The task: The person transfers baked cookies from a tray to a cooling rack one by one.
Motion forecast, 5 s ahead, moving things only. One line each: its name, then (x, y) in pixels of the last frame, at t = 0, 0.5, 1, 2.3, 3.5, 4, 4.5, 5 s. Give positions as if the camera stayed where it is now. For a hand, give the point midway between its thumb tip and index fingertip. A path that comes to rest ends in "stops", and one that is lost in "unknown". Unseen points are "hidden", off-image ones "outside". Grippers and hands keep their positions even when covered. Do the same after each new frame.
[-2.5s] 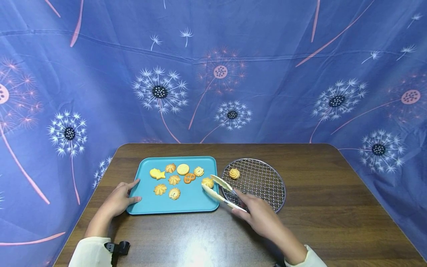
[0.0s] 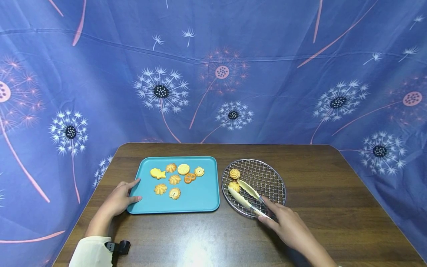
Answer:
metal tongs with cream tips: (250, 200) (250, 201) (251, 200) (241, 198) (224, 200) (219, 200) (214, 201) (208, 201)
right hand: (265, 208) (265, 210) (265, 210) (256, 205) (238, 207) (233, 207) (227, 207) (222, 208)

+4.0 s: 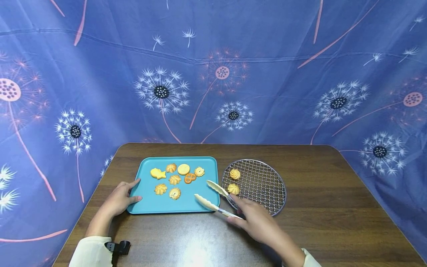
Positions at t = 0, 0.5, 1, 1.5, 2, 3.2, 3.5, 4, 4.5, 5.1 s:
metal tongs with cream tips: (219, 201) (214, 201) (209, 202) (202, 202) (196, 201) (188, 200) (188, 200) (189, 199) (191, 198) (198, 196)
round scalloped cookie with dark dot: (175, 194) (175, 194) (175, 194) (175, 194) (175, 194) (175, 194) (175, 194) (176, 191) (178, 190) (185, 189)
right hand: (233, 208) (228, 208) (222, 208) (215, 209) (209, 207) (201, 206) (201, 205) (201, 205) (203, 203) (210, 202)

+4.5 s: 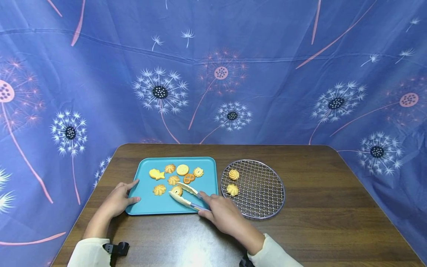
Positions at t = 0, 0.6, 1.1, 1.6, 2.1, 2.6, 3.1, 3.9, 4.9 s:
metal tongs with cream tips: (190, 199) (197, 197) (202, 195) (210, 194) (216, 192) (224, 190) (231, 188) (245, 186) (256, 184)
round scalloped cookie with dark dot: (177, 191) (184, 190) (189, 188) (196, 186) (203, 182) (210, 180) (218, 177) (232, 175) (245, 173)
right hand: (202, 204) (209, 203) (215, 203) (223, 202) (230, 200) (237, 198) (245, 195) (258, 193) (270, 190)

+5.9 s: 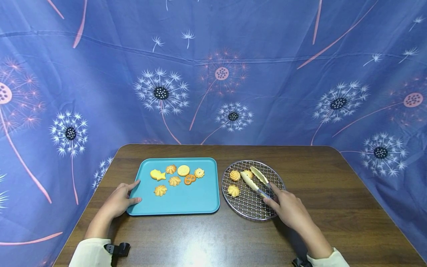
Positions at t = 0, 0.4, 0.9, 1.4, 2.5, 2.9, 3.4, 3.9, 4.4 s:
metal tongs with cream tips: (258, 185) (257, 184) (249, 184) (236, 183) (213, 187) (204, 187) (200, 186) stops
right hand: (272, 192) (271, 191) (262, 190) (250, 190) (226, 192) (217, 193) (212, 192) stops

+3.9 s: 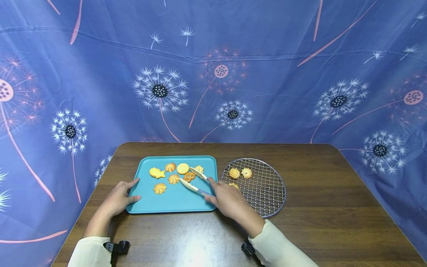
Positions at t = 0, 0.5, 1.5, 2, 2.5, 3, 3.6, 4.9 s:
metal tongs with cream tips: (199, 184) (198, 184) (204, 184) (209, 183) (218, 183) (227, 183) (244, 188) (259, 199)
brown pretzel-shaped cookie: (189, 177) (189, 178) (194, 177) (200, 175) (207, 175) (217, 175) (233, 177) (248, 187)
right hand: (210, 189) (210, 190) (217, 190) (223, 190) (232, 191) (241, 192) (259, 196) (274, 207)

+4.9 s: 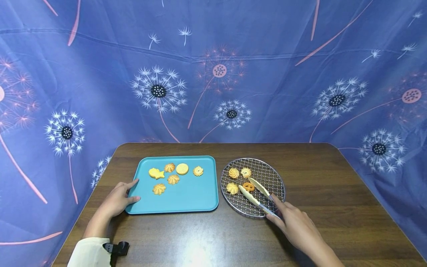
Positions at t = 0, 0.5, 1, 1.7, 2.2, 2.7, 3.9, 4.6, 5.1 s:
metal tongs with cream tips: (259, 199) (260, 198) (258, 196) (253, 193) (244, 191) (238, 190) (217, 184) (211, 181) (209, 180)
right hand: (274, 207) (274, 207) (273, 205) (269, 203) (260, 199) (252, 197) (231, 190) (223, 186) (221, 185)

